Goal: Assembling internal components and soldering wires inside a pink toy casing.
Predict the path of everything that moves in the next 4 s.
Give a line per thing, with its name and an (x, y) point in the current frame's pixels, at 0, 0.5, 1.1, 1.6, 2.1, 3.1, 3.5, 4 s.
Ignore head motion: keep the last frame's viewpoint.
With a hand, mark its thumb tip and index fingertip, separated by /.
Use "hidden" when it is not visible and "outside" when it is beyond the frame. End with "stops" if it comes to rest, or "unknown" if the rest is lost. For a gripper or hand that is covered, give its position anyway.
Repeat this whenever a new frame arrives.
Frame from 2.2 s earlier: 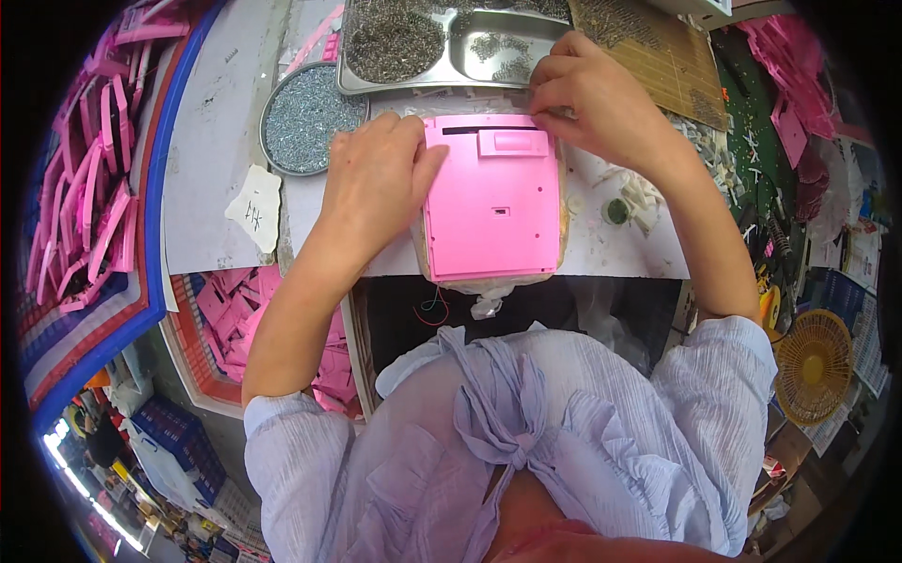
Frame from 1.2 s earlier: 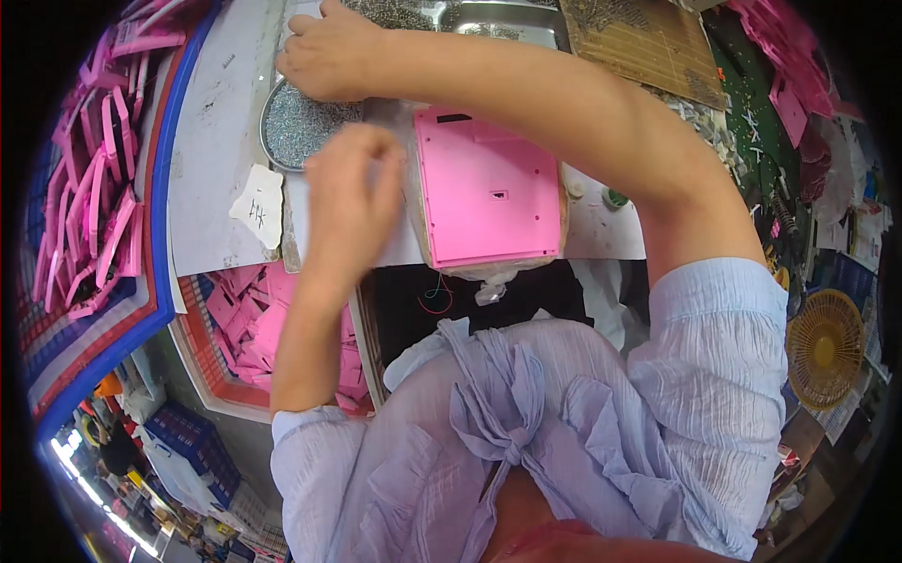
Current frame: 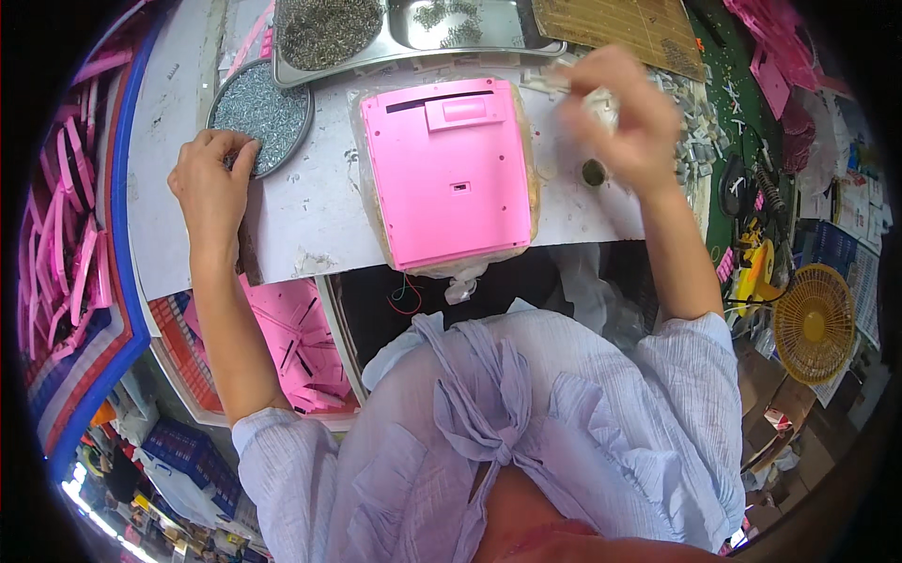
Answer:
grey electric screwdriver: hidden hidden (784, 303) (748, 296) (652, 351) (707, 64) outside (573, 131)
left hand: (247, 141)/(240, 138) (243, 124)/(239, 122) (469, 224)/(465, 215) (415, 186)/(400, 199) (453, 205)/(431, 211) (460, 211)/(435, 218) (461, 212)/(445, 213) (418, 203)/(416, 190)

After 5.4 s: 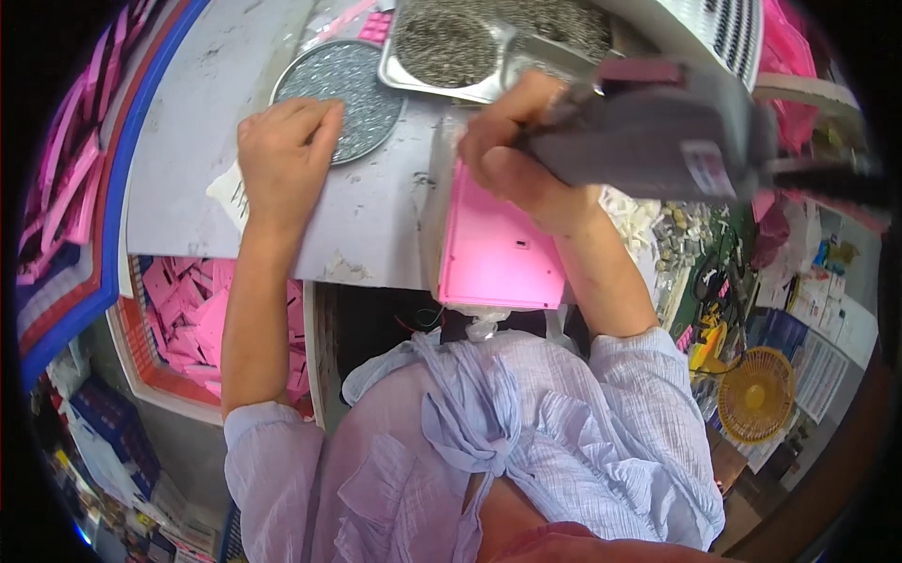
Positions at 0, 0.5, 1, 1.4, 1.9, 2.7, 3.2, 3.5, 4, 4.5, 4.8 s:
closed pink toy casing: (505, 239) (505, 239) (505, 239) (505, 239) (505, 239) (505, 239) (508, 216) (514, 212) (500, 220) (509, 223) (444, 199)
grey electric screwdriver: (627, 141) (773, 236) (783, 183) (750, 203) (657, 318) (637, 363) (594, 391) (587, 394) (728, 257) (717, 315) (776, 334)
left hand: (335, 111)/(333, 117) (514, 268)/(550, 240) (525, 275)/(555, 243) (516, 270)/(539, 241) (356, 248)/(358, 265) (449, 289)/(446, 281) (431, 301)/(469, 258) (431, 289)/(467, 255) (508, 252)/(538, 228) (521, 234)/(538, 206) (390, 208)/(366, 179)
right hand: (480, 165)/(494, 137) (781, 339)/(770, 297) (767, 318)/(751, 279) (762, 313)/(745, 266) (570, 362)/(554, 280) (580, 427)/(542, 346) (483, 394)/(496, 350) (491, 377)/(493, 343) (666, 228)/(658, 205) (644, 300)/(646, 275) (770, 356)/(768, 308)

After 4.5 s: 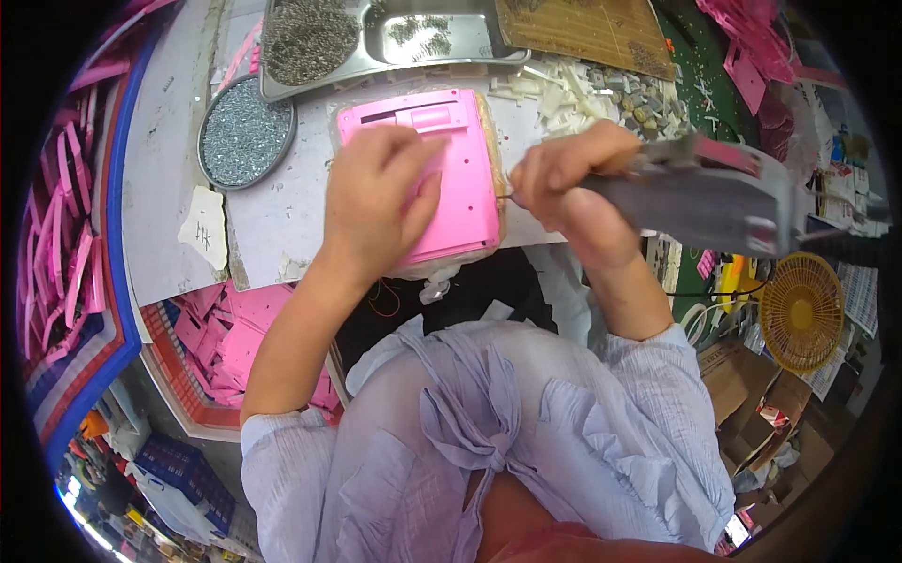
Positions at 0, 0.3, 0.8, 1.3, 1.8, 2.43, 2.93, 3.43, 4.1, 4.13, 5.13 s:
closed pink toy casing: (426, 176) (342, 174) (243, 362) hidden hidden hidden hidden hidden hidden hidden hidden
grey electric screwdriver: (676, 197) (766, 189) (683, 55) (713, 28) hidden hidden hidden hidden hidden hidden hidden
open pink casing with circuit board: hidden hidden hidden (135, 26) (213, 5) (428, 191) (415, 181) stops
left hand: (436, 183)/(440, 149) (294, 201)/(262, 185) (208, 366)/(206, 388) unknown
right hand: (549, 202)/(551, 173) (761, 223)/(715, 136) (615, 58)/(558, 23) (667, 42)/outside (585, 58)/(527, 10) (475, 157)/(486, 103) (473, 150)/(479, 107) (477, 166)/(480, 140) (430, 271)/(412, 234) (422, 270)/(406, 233) outside

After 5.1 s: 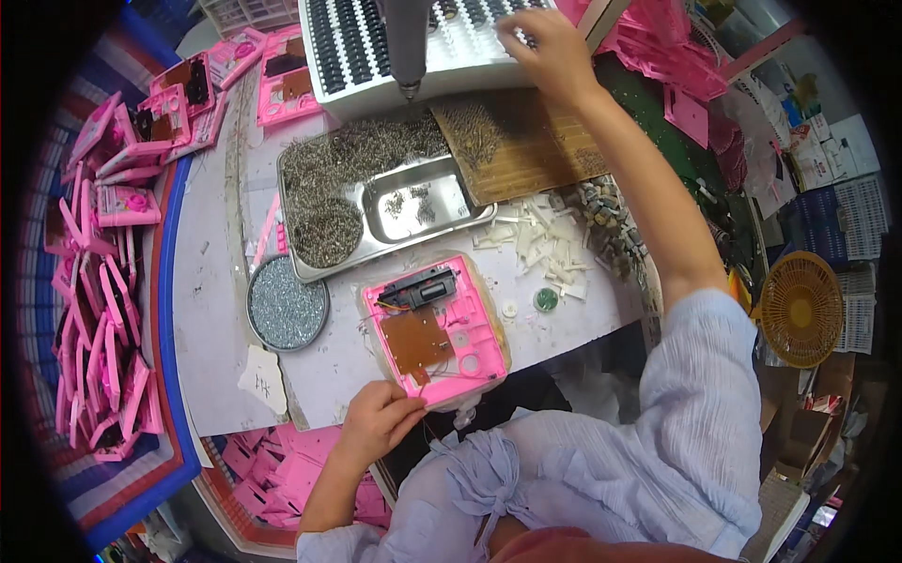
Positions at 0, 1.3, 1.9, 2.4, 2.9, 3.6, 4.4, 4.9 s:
white plastic latch: hidden hidden (519, 229) (567, 295) (495, 374) (525, 327) (465, 335) (458, 335)
left hand: (421, 416)/(419, 405) (416, 414)/(415, 402) (403, 320)/(400, 308) (409, 202)/(407, 188) (449, 383)/(468, 376) (458, 328)/(456, 321) (427, 329)/(424, 330) (420, 329)/(416, 331)
right hand: (496, 48)/(498, 40) (484, 359)/(473, 349) (528, 240)/(521, 227) (558, 310)/(550, 286) (510, 390)/(495, 366) (536, 338)/(528, 317) (485, 339)/(475, 323) (476, 350)/(469, 338)

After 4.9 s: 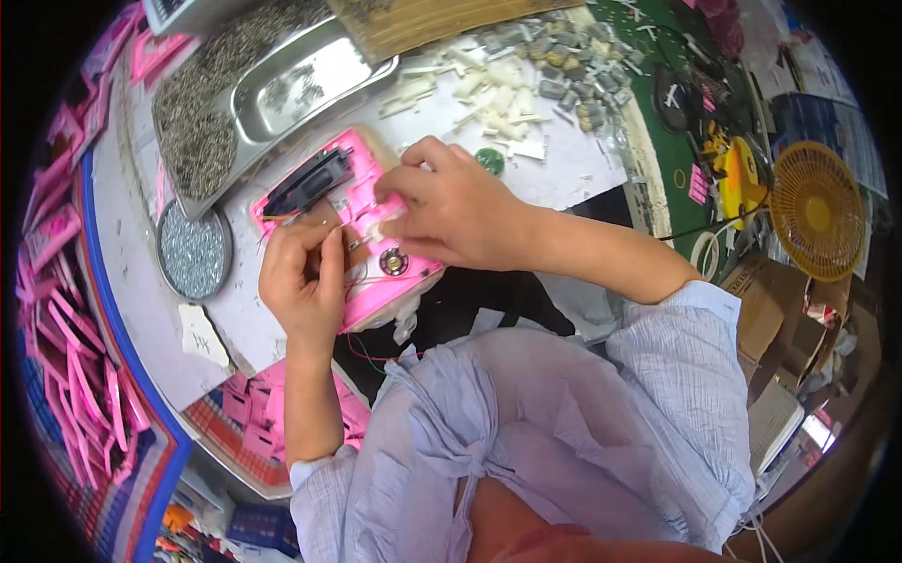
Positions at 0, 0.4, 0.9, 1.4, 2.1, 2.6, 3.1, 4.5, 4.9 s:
open pink casing with circuit board: (350, 229) (351, 229) (363, 213) stops
small grey motor: hidden (556, 97) (442, 210) (528, 194) (541, 184) (558, 169) (491, 162) (408, 280) (401, 293)
left hand: (332, 231)/(327, 234) (338, 228)/(330, 218) (428, 245)/(424, 225) (498, 211)/(513, 192) outside outside (411, 153)/(411, 137) (393, 294)/(381, 287) (394, 299)/(381, 295)
right hand: (405, 244)/(394, 231) (548, 99)/(548, 81) (456, 236)/(438, 200) (537, 216)/(507, 179) (552, 209)/(525, 168) (553, 193)/(549, 149) (507, 171)/(485, 148) (429, 292)/(388, 251) (435, 296)/(402, 293)

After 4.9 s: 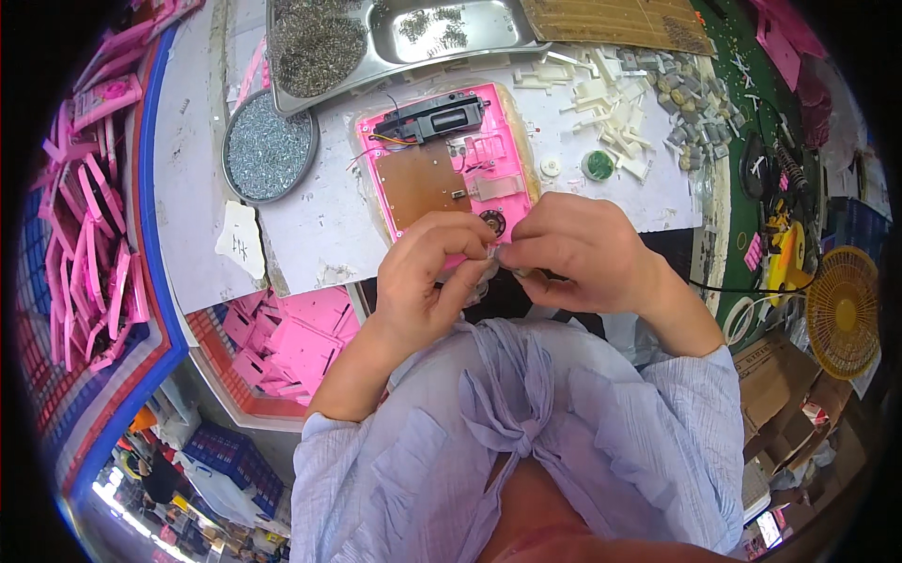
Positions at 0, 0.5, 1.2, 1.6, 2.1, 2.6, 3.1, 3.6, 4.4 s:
small grey motor: (498, 255) (513, 243) (492, 149) stops
black soldering iron: (795, 172) (795, 172) (795, 172) (795, 172) (795, 172) (795, 172) (795, 172) (795, 172) (725, 196)
left hand: (482, 259)/(476, 250) (471, 241)/(469, 225) (464, 236)/(468, 206) (406, 176)/(390, 143) (417, 191)/(414, 178) (465, 163)/(470, 130) (469, 170)/(472, 157) (469, 163)/(472, 153) (474, 178)/(473, 169)
right hand: (525, 270)/(507, 255) (534, 258)/(528, 244) (512, 159)/(507, 132) (515, 150)/(504, 129) (434, 170)/(418, 156) (499, 165)/(486, 145) (512, 181)/(502, 166) (799, 232)/(794, 226) (740, 233)/(735, 200)

